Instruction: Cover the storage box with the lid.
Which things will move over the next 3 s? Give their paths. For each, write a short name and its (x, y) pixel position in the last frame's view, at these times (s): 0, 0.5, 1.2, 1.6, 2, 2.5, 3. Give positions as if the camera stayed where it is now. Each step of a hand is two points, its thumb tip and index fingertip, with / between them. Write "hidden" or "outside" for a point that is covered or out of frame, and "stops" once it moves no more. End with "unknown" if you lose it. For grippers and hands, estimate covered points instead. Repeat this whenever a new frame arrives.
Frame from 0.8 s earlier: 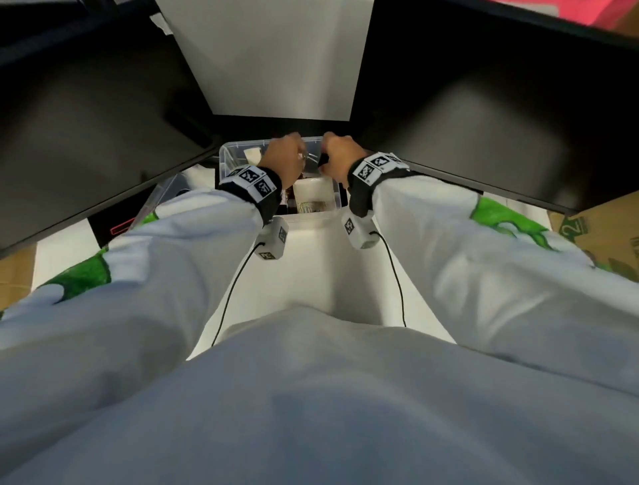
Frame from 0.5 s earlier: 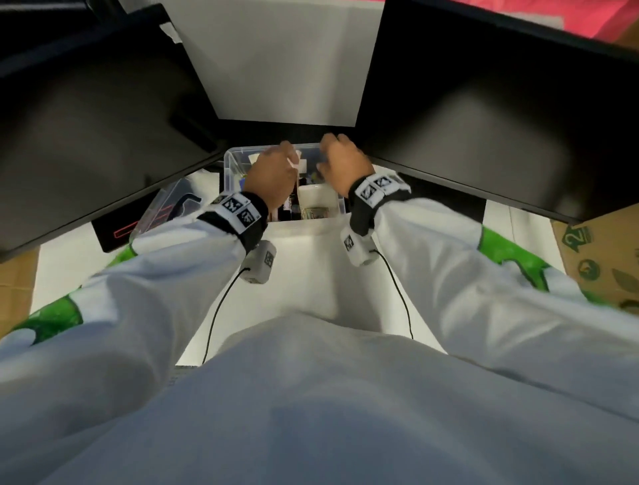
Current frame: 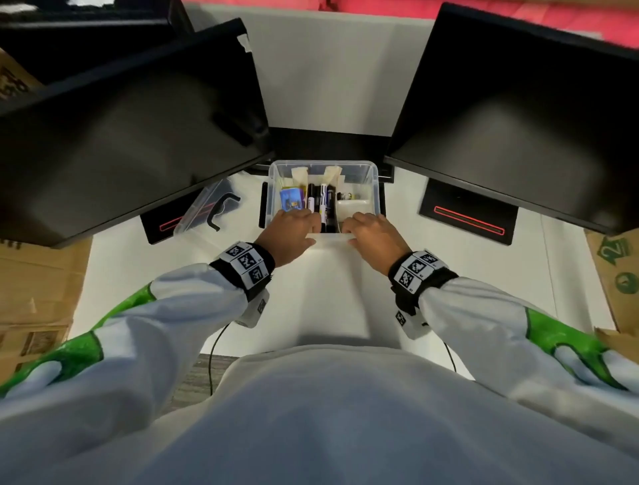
clear plastic storage box: (323, 200) (320, 230) (318, 231) (324, 235) (325, 246) stops
clear plastic lid with black handle: (213, 209) (215, 202) (219, 199) (206, 215) (284, 205) (325, 220) (327, 220)
left hand: (313, 238)/(314, 231) (215, 223)/(206, 215) (207, 215)/(202, 221) (173, 231)/(171, 236) (237, 217)/(231, 210) (272, 211)/(264, 211) (281, 211)/(253, 206)
right hand: (356, 239)/(347, 233) (354, 272)/(346, 261) (338, 257)/(347, 260) (333, 241)/(338, 245) (338, 191)/(346, 178) (380, 220)/(387, 213) (377, 227)/(394, 215)

